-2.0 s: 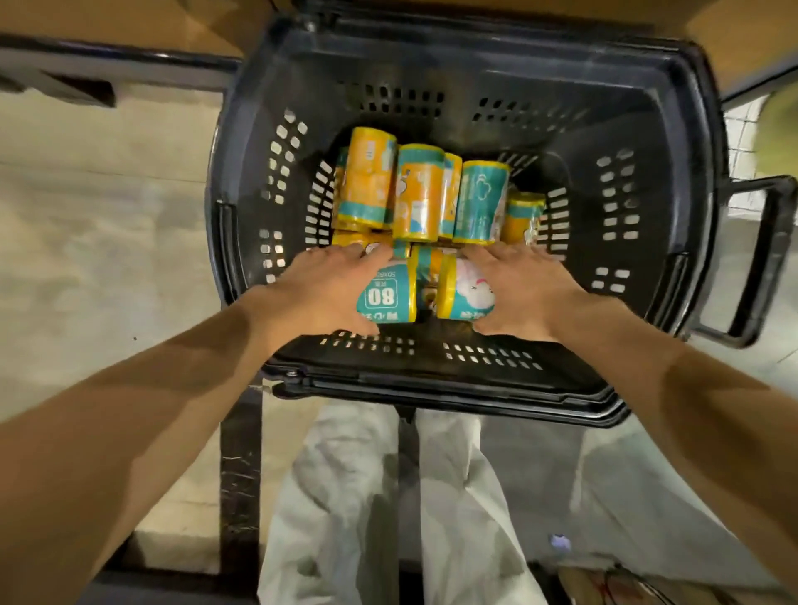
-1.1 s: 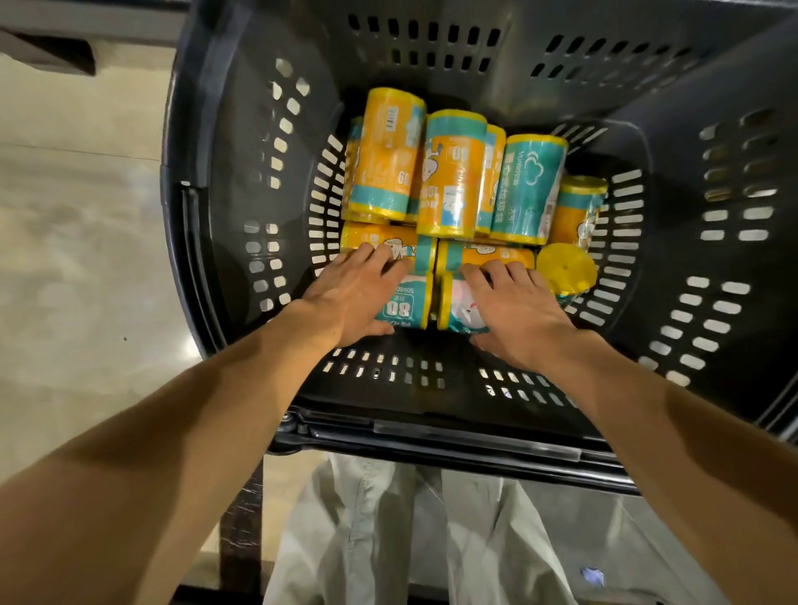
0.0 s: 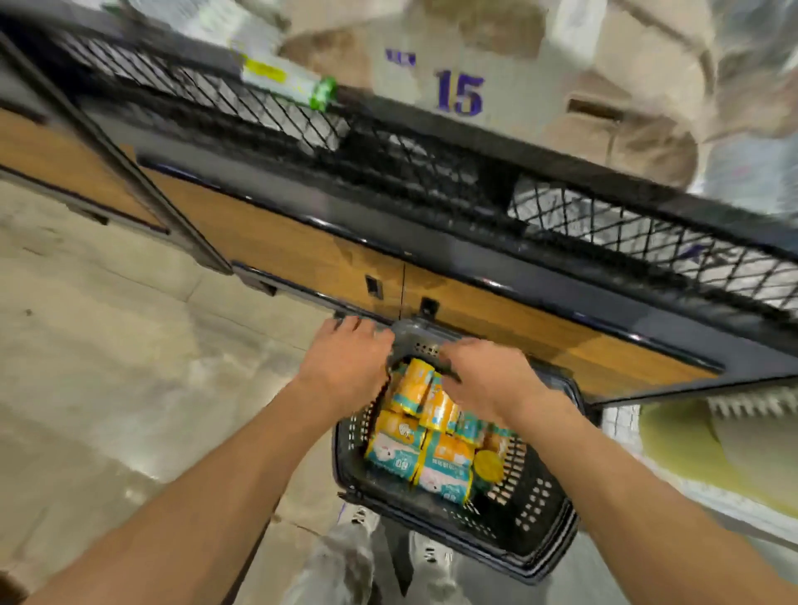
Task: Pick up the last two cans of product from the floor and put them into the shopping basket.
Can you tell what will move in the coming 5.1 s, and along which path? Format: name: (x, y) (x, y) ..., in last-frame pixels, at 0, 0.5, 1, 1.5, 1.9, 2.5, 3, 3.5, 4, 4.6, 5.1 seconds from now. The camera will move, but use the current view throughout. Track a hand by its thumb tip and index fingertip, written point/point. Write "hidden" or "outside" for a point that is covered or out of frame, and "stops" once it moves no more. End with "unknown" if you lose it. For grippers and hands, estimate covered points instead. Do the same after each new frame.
right hand: (443, 371)/(442, 358) outside unknown

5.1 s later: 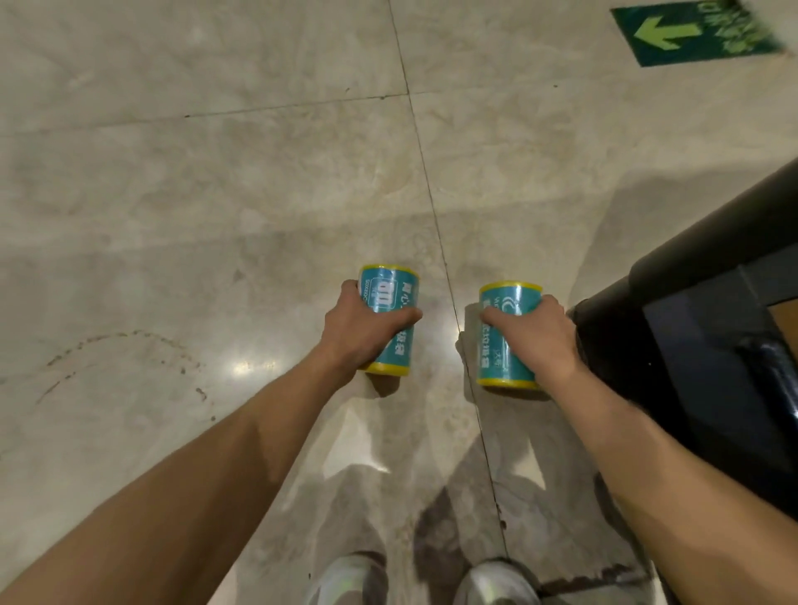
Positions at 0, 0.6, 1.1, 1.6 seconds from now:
teal and yellow garbage bag roll: (388, 319) (365, 224) hidden hidden
teal and yellow garbage bag roll: (510, 334) (510, 233) hidden hidden
left hand: (419, 310)/(374, 292) (370, 200)/(396, 197) unknown
right hand: (478, 308)/(525, 304) (557, 166)/(468, 189) unknown

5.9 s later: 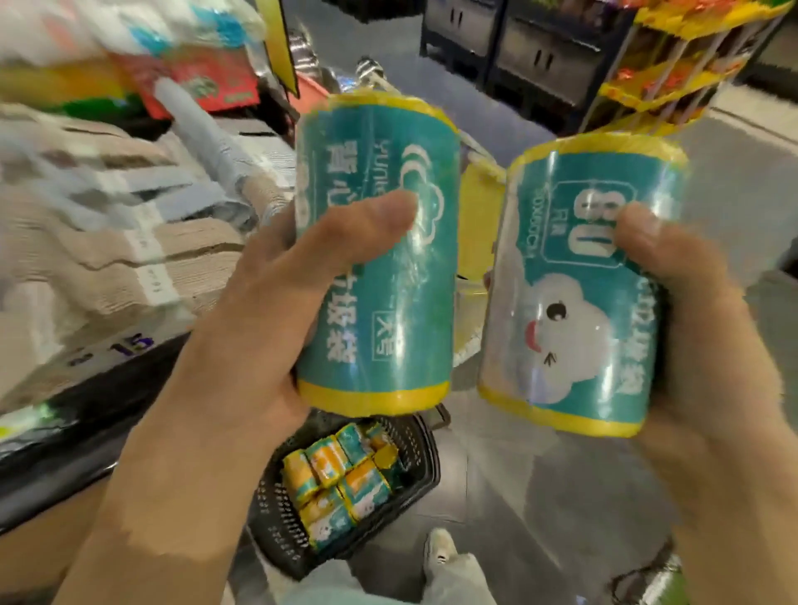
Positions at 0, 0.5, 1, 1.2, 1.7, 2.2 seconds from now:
teal and yellow garbage bag roll: hidden hidden hidden (304, 459) (318, 479) (327, 508)
teal and yellow garbage bag roll: hidden hidden hidden (360, 425) (350, 461) (354, 483)

